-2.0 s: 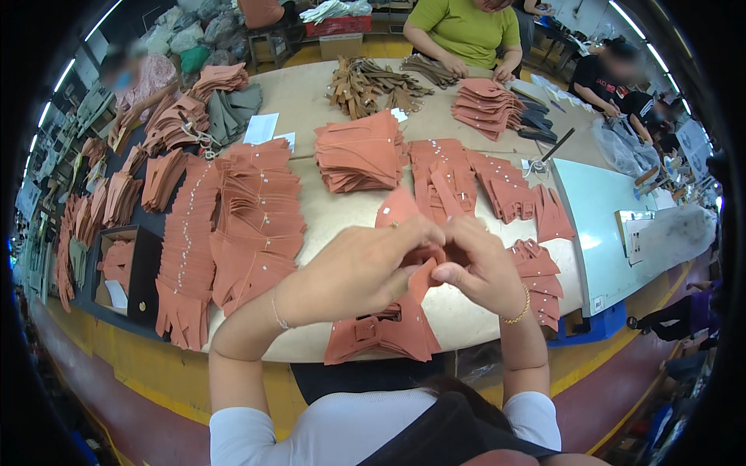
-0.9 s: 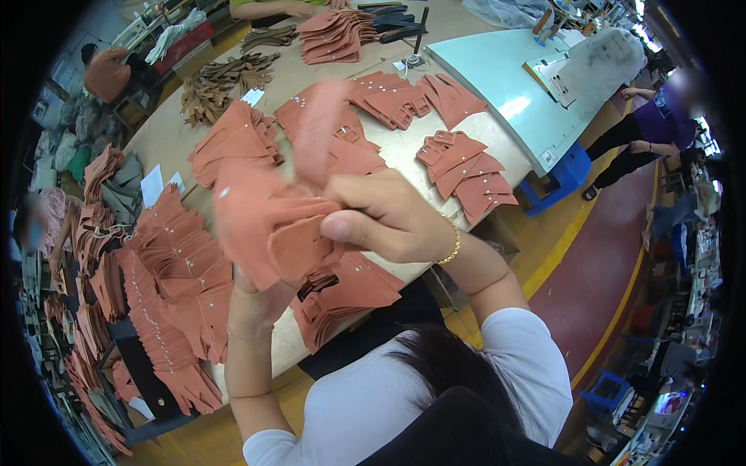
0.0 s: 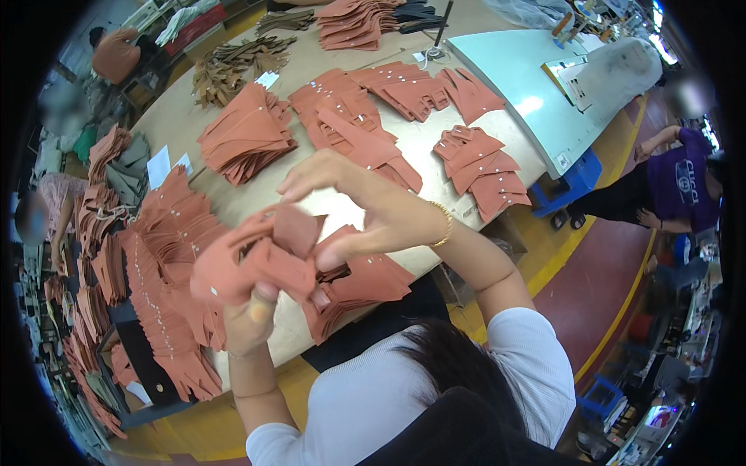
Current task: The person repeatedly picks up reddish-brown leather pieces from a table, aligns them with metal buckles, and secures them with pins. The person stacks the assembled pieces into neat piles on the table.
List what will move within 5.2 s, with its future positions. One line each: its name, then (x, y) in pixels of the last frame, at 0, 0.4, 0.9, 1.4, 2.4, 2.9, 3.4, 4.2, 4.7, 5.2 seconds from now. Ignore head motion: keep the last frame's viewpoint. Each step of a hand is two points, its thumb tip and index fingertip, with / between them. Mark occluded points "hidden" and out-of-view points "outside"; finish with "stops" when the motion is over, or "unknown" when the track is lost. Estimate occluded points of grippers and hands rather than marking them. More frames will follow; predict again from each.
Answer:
reddish-brown leather piece with two buckles: (239, 266) (254, 258) (257, 244) (249, 239) (220, 294) (250, 257) (246, 247) (286, 295) (309, 292) (276, 257)
reddish-brown leather piece with two straps: (294, 239) (321, 263) (321, 234) (322, 231) (338, 288) (355, 232) (359, 238) (352, 227) (351, 250) (309, 205)
left hand: (270, 288)/(276, 231) (310, 282)/(314, 256) (313, 257)/(313, 232) (317, 264)/(312, 232) (207, 326)/(207, 202) (303, 288)/(295, 252) (257, 265)/(209, 209) (283, 271)/(277, 248) (294, 260)/(286, 244) (275, 220)/(261, 189)
right hand: (322, 263)/(291, 201) (330, 260)/(319, 245) (318, 222)/(317, 209) (348, 170)/(321, 150) (286, 269)/(282, 269) (287, 216)/(285, 186) (282, 232)/(282, 200) (295, 203)/(295, 203) (280, 231)/(282, 238) (290, 177)/(297, 167)

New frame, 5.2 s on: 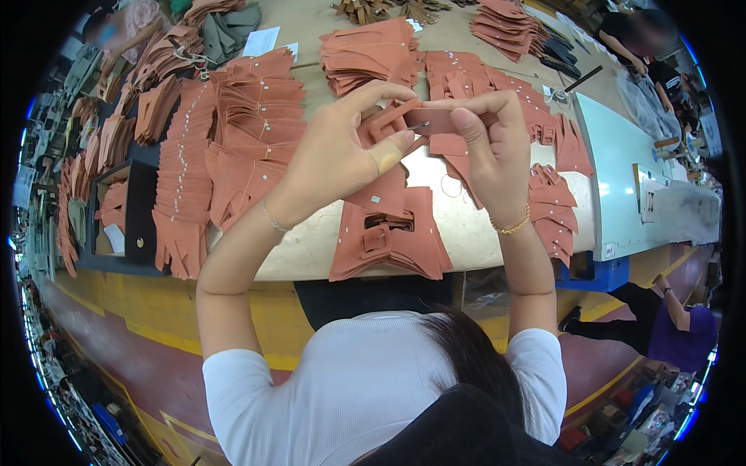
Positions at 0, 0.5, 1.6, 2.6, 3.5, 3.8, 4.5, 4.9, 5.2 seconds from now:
reddish-brown leather piece with two buckles: (382, 172) (376, 180) (406, 232) (405, 144) (422, 225) stops
reddish-brown leather piece with two straps: (452, 146) (455, 126) (437, 192) (358, 206) (361, 221) (360, 228) (358, 220) stops
reddish-brown leather piece with two straps: (476, 110) (476, 110) (476, 110) (476, 110) (476, 110) (476, 110) (467, 125) (535, 167) (541, 179)
reddish-brown leather piece with two buckles: hidden hidden hidden hidden hidden hidden (477, 111) (477, 111) (492, 116)
left hand: (407, 139)/(407, 105) (412, 136)/(416, 109) (405, 207)/(441, 121) (384, 163)/(382, 158) (359, 192)/(358, 174) (353, 211)/(348, 184) (419, 118)/(423, 101) (448, 121)/(442, 93) (459, 113)/(456, 91)
right hand: (454, 112)/(460, 109) (492, 101)/(483, 104) (452, 200)/(456, 170) (426, 92)/(421, 63) (441, 249)/(435, 241) (443, 253)/(435, 241) (459, 114)/(473, 103) (559, 154)/(555, 146) (557, 170)/(555, 162)

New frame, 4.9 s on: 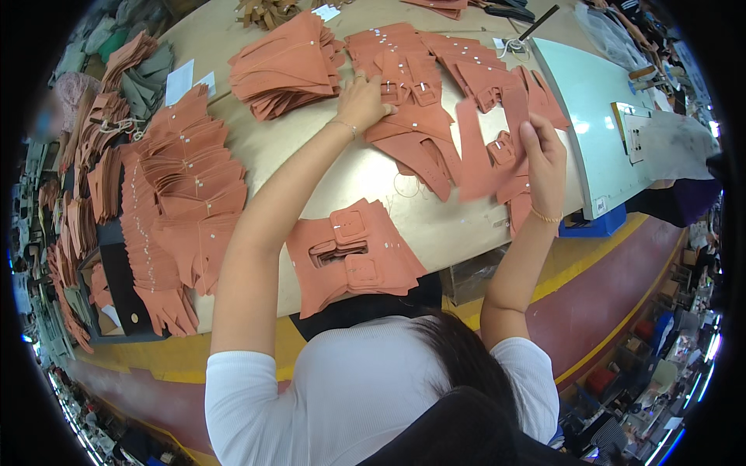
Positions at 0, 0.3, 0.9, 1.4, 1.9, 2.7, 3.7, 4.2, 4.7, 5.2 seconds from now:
reddish-brown leather piece with two buckles: (375, 245) (375, 245) (375, 245) (375, 245) (375, 245) (375, 245) (375, 245) (376, 261) (358, 281) (336, 283)
reddish-brown leather piece with two straps: (310, 259) (310, 259) (310, 259) (310, 259) (310, 259) (310, 259) (310, 259) (328, 279) (329, 288) (317, 314)
reddish-brown leather piece with two straps: (490, 165) (496, 177) (493, 190) (483, 198) (461, 189) stops
reddish-brown leather piece with two buckles: (410, 114) (422, 114) (423, 117) (400, 69) (354, 107) (318, 174) stops
left hand: (390, 109)/(376, 78) (399, 98)/(389, 73) (406, 89)/(402, 70) (369, 8)/outside (315, 59)/(319, 37) (271, 171)/(270, 156) (292, 226)/(282, 209) (347, 248)/(347, 213) (333, 274)/(335, 254) (320, 298)/(317, 280)
right hand: (523, 127)/(517, 116) (524, 146)/(521, 135) (527, 154)/(522, 143) (508, 155)/(506, 143) (503, 161)/(507, 148) (472, 201)/(483, 177) (413, 205)/(411, 171) (356, 241)/(362, 219) (351, 274)/(368, 252) (329, 297)/(338, 259)

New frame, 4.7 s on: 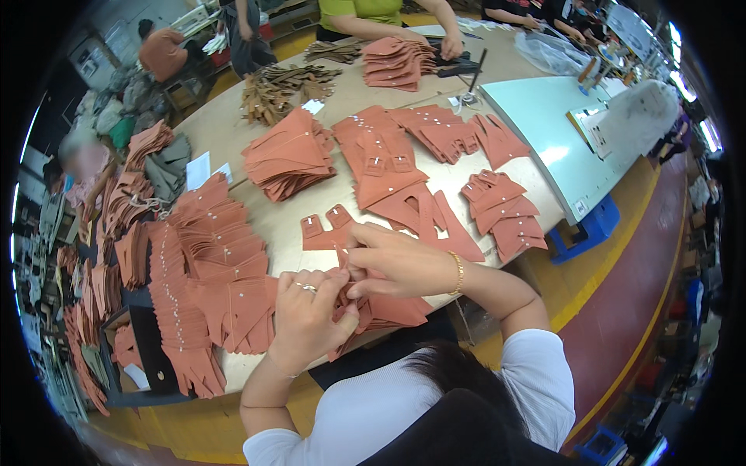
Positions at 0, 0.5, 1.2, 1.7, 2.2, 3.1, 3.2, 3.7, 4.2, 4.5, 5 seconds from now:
reddish-brown leather piece with two buckles: (364, 297) (345, 288) (360, 322) (341, 315) (364, 234) (290, 251) (289, 253) (287, 234) (296, 233) (293, 226) (252, 280)
reddish-brown leather piece with two straps: (343, 309) (334, 321) (367, 370) (381, 333) (417, 308) (244, 214) (241, 218) (312, 264) (308, 260) (307, 262) (318, 258)
left hand: (345, 301)/(343, 277) (335, 311)/(330, 286) (368, 350)/(361, 319) (360, 350)/(345, 304) (332, 299)/(277, 237) (289, 270)/(257, 232) (294, 273)/(261, 237) (322, 292)/(290, 251) (322, 278)/(295, 243) (330, 274)/(302, 242) (336, 276)/(310, 248)
right hand: (358, 293)/(369, 276) (341, 302)/(346, 276) (373, 335)/(336, 284) (354, 296)/(331, 288) (379, 212)/(358, 192) (307, 240)/(306, 214) (314, 249)/(316, 230) (335, 249)/(330, 240) (321, 241)/(317, 232) (325, 240)/(322, 228) (343, 237)/(349, 236)

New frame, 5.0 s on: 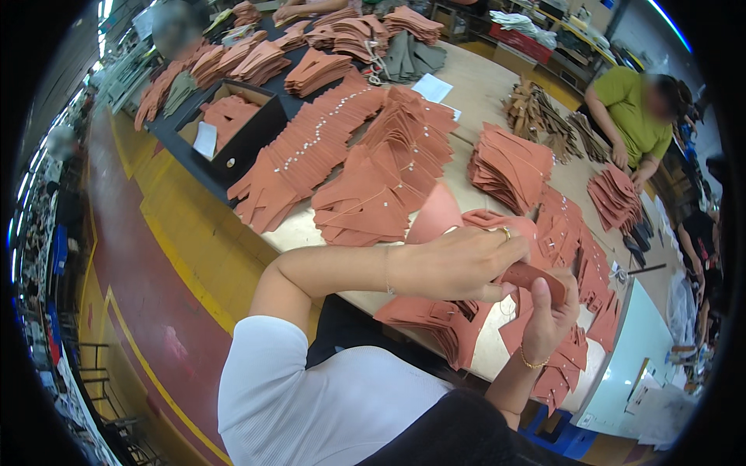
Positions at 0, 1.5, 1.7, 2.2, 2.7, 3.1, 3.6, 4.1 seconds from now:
reddish-brown leather piece with two buckles: (449, 221) (496, 247) (492, 243) (495, 261) (585, 396) (557, 404) (551, 403) (563, 364)
reddish-brown leather piece with two straps: (527, 277) (469, 214) (430, 272) (429, 290) (491, 237) (536, 259) (610, 311) (577, 313)
left hand: (503, 293)/(516, 260) (492, 300)/(515, 277) (482, 300)/(505, 275) (479, 334)/(504, 279) (523, 260)/(518, 252) (586, 259)/(588, 233) (606, 315)/(618, 306) (575, 332)/(543, 339)
right hand: (537, 280)/(538, 283) (523, 303)/(524, 295) (492, 322)/(498, 304) (496, 296)/(504, 288) (616, 401)/(604, 397) (583, 411)/(572, 409) (575, 410)/(564, 410) (572, 373)/(572, 373)

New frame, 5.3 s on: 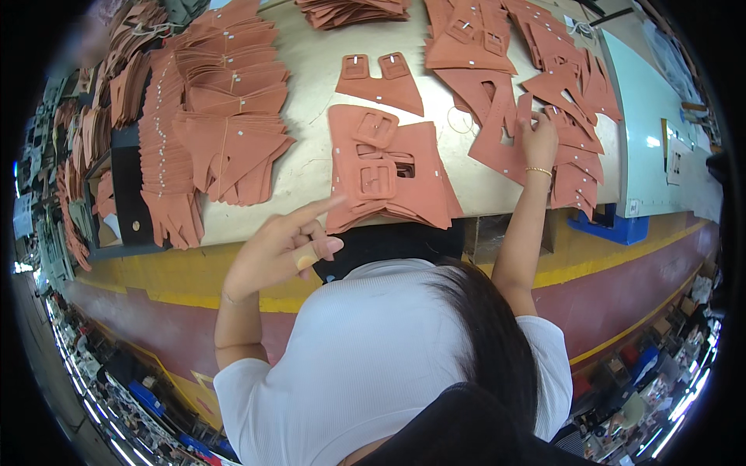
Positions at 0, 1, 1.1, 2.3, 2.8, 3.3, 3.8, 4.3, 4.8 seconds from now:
reddish-brown leather piece with two buckles: (361, 157) (354, 188) (362, 197) (331, 182) (332, 178) (333, 170) (330, 133) (364, 123) (331, 107)
reddish-brown leather piece with two straps: (504, 146) (449, 196) (451, 201) (418, 135) (407, 136) (392, 138) (357, 120) (391, 108) (369, 150)
left hand: (334, 248)/(340, 198) (356, 175)/(367, 146) (357, 191)/(365, 164) (352, 137)/(351, 90) (369, 129)/(370, 84) (383, 113)/(383, 81) (370, 61)/(369, 27) (410, 21)/outside (426, 10)/outside
right hand: (521, 120)/(530, 118) (427, 118)/(423, 111) (425, 127)/(421, 121) (408, 127)/(419, 118) (461, 91)/(451, 85) (471, 82)/(463, 80) (401, 78)/(428, 67) (440, 47)/(454, 31) (453, 14)/outside

